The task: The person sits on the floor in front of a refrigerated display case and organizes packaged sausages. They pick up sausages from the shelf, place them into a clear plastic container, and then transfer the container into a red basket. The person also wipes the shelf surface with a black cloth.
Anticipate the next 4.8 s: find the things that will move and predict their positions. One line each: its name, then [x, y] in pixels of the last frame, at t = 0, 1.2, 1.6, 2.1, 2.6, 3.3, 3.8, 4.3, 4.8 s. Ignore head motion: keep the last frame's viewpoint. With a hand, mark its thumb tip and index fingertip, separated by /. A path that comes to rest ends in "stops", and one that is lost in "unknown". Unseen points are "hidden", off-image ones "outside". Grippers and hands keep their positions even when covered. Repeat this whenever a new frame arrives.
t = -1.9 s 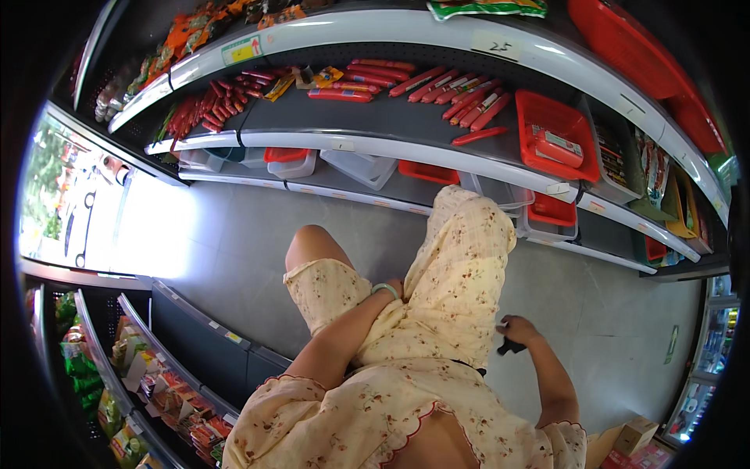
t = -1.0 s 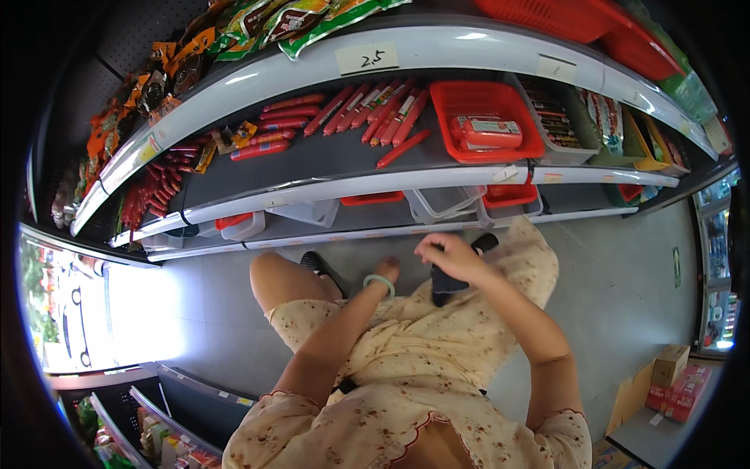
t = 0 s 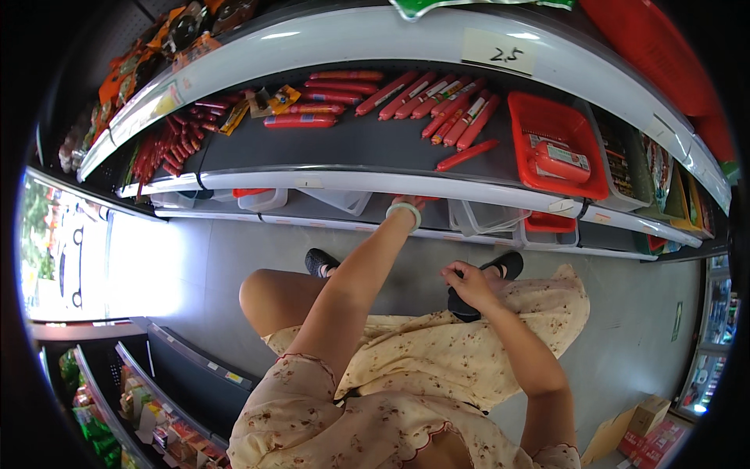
black cloth: [463, 305] [421, 287] [449, 262] [425, 278] [428, 264] [445, 277] [465, 269] [431, 256] [426, 253]
red plastic basket: [414, 199] [418, 293] [430, 283] [434, 309] [436, 313] [434, 303] [426, 274] [411, 269] [435, 275]
left hand: [413, 184]/[415, 192] [397, 299]/[392, 294] [405, 292]/[400, 285] [409, 314]/[404, 301] [411, 314]/[407, 301] [405, 310]/[399, 301] [399, 283]/[381, 252] [393, 287]/[398, 236] [399, 290]/[402, 246]
right hand: [443, 271]/[443, 274] [434, 252]/[422, 258] [468, 230]/[454, 235] [425, 243]/[429, 247] [417, 266]/[422, 263] [440, 242]/[446, 238] [463, 259]/[467, 250] [438, 263]/[437, 238] [403, 297]/[397, 274]

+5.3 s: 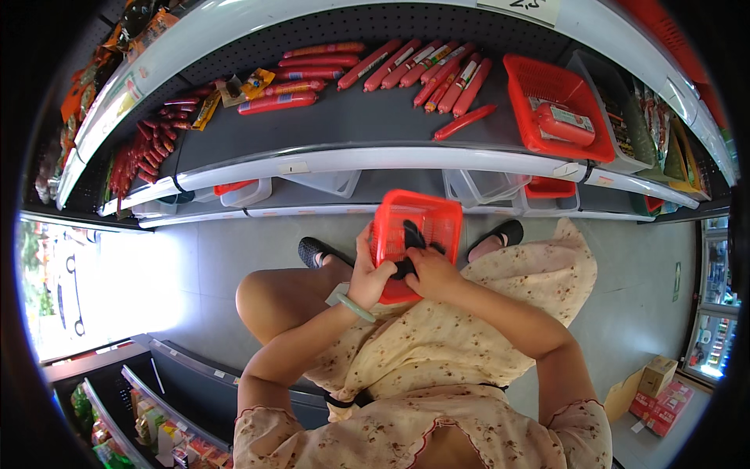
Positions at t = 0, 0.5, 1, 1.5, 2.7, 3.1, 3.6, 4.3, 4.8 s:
black cloth: [410, 249] [419, 261] [418, 256] [418, 262] [415, 258] [430, 240] [444, 243] [434, 246] [461, 112]
red plastic basket: [415, 243] [399, 208] [404, 195] [400, 192] [400, 192] [400, 192] [400, 192] [395, 196] [395, 241]
bunch of three red sausages: [437, 83] [437, 83] [437, 83] [437, 83] [431, 86] [422, 137] [397, 204] [390, 193] [378, 238]
pair of red sausages with labels: [465, 86] [465, 86] [465, 86] [465, 86] [465, 86] [465, 86] [465, 86] [465, 86] [470, 62]
left hand: [391, 261]/[374, 221] [377, 209]/[372, 200] [379, 201]/[351, 184] [479, 141]/[472, 133] [432, 103]/[403, 87] [420, 137]/[428, 165] [404, 196]/[408, 199] [373, 199]/[360, 193] [363, 233]/[365, 220]
right hand: [409, 276]/[408, 257] [424, 252]/[410, 250] [422, 248]/[415, 249] [418, 256]/[415, 255] [411, 255]/[411, 254] [451, 212]/[426, 224] [458, 220]/[442, 228] [444, 219]/[434, 229] [462, 68]/[462, 72]

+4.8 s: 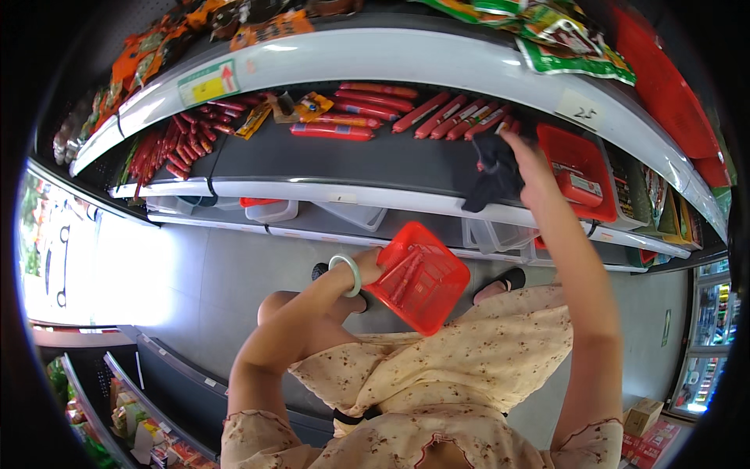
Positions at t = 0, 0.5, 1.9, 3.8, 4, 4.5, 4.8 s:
black cloth: [495, 170] [491, 154] [514, 161] [496, 297] [499, 285] [448, 307] [415, 320]
red plastic basket: [416, 278] [408, 287] [367, 303] [486, 145] [496, 150] stops
bunch of three red sausages: [403, 273] [393, 280] [356, 293] [473, 150] stops
pair of red sausages with labels: [507, 127] [476, 145] [380, 149] stops
clear plastic container: [502, 236] [502, 236] [502, 236] [502, 236] [502, 236] [468, 247] [420, 255]
left hand: [389, 267]/[390, 255] [379, 267]/[380, 258] [344, 271]/[344, 266] [440, 141]/[426, 138] [423, 152]/[415, 146] [398, 234]/[397, 240] [348, 194]/[327, 209]
right hand: [503, 132]/[499, 134] [488, 113]/[477, 119] [504, 175]/[506, 155] [494, 275]/[500, 266] [495, 262]/[505, 238] [457, 289]/[454, 285] [418, 308]/[423, 305]

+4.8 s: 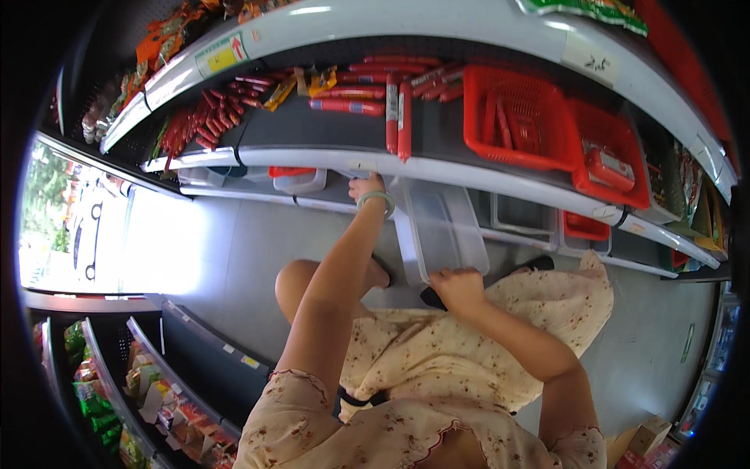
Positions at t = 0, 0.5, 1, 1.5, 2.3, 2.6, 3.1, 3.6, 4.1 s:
black cloth: [434, 298] [448, 242] [455, 248] [442, 259] [433, 287] [448, 243] [434, 279] [433, 301] [435, 314]
clear plastic container: [443, 231] [461, 209] [455, 197] stops
clear plastic container with round sticker: [377, 185] [378, 190] [396, 241] [456, 272] [439, 256] [455, 268] [449, 251] [451, 257] [461, 253]
left hand: [377, 168]/[356, 182] [361, 176]/[341, 180] [361, 260]/[360, 237] [417, 299]/[418, 266] [402, 298]/[398, 255] [413, 307]/[409, 260] [412, 293]/[414, 255] [422, 299]/[418, 268] [427, 290]/[417, 259]
right hand: [438, 286]/[443, 284] [448, 233]/[451, 223] [467, 210]/[461, 214] [437, 288]/[428, 261] [438, 287]/[430, 266] [437, 268]/[447, 234] [440, 285]/[439, 278] [431, 303]/[436, 296] [430, 304]/[417, 294]

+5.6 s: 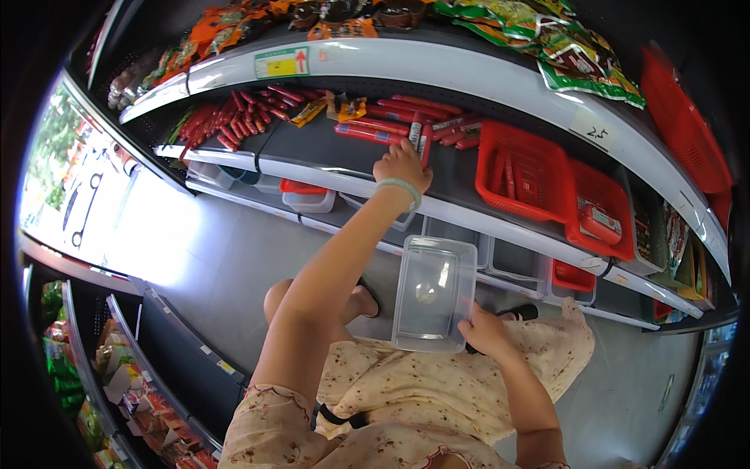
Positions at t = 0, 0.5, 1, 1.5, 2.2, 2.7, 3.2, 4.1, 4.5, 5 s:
black cloth: [472, 346] [466, 347] [461, 351] hidden hidden [477, 322] [477, 337] [478, 319] [459, 332] [451, 306]
pair of red sausages with labels: [420, 140] [423, 290] [434, 293] [450, 295] [423, 284] [391, 294] [418, 324] [339, 278] [350, 278] [343, 280]
clear plastic container with round sticker: [434, 293] [433, 293] [432, 292] [433, 293] [443, 285] [437, 290] [429, 293] [429, 295] [427, 302] [414, 290]
left hand: [426, 169]/[402, 149] [426, 282]/[425, 299] [432, 311]/[427, 307] [447, 310]/[434, 302] [428, 300]/[431, 288] [405, 309]/[404, 286] [401, 315]/[415, 305] [354, 278]/[339, 270] [359, 274]/[359, 270] [363, 286]/[359, 271]
right hand: [463, 322]/[467, 298] [462, 323]/[471, 300] [461, 325]/[469, 304] [462, 327]/[469, 304] [473, 315]/[479, 290] [465, 313]/[473, 287] [482, 293]/[462, 302] [455, 318]/[476, 295] [461, 339]/[454, 342] [471, 331]/[458, 309]

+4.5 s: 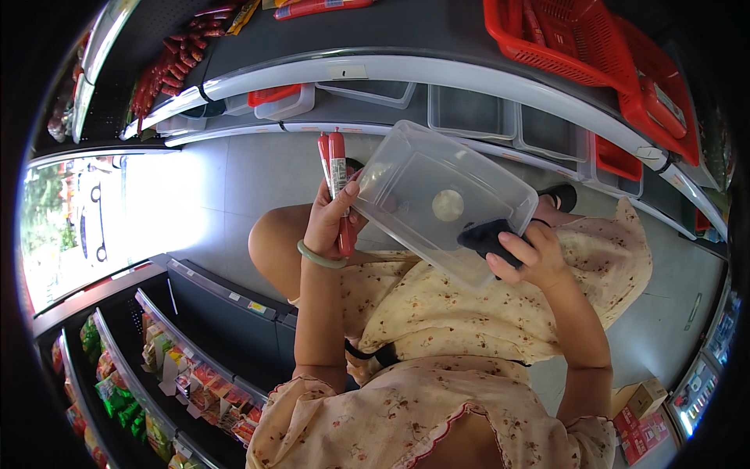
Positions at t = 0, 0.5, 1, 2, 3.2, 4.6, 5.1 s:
black cloth: [492, 240] [479, 200] [468, 203] [578, 186] [523, 248] stops
pair of red sausages with labels: [337, 190] [332, 193] [418, 215] [340, 193] [450, 203] [460, 206] [458, 212]
clear plastic container with round sticker: [445, 203] [427, 185] [494, 236] [434, 176] [451, 200] stops
left hand: [349, 181]/[350, 173] [360, 193]/[351, 174] [424, 236]/[425, 195] [368, 204]/[351, 172] [453, 230]/[449, 193] [457, 201]/[459, 187] [455, 209]/[456, 191]
right hand: [496, 246]/[487, 259] [508, 230]/[488, 205] [477, 227]/[469, 193] [561, 180]/[577, 171] [514, 210]/[519, 196] stops

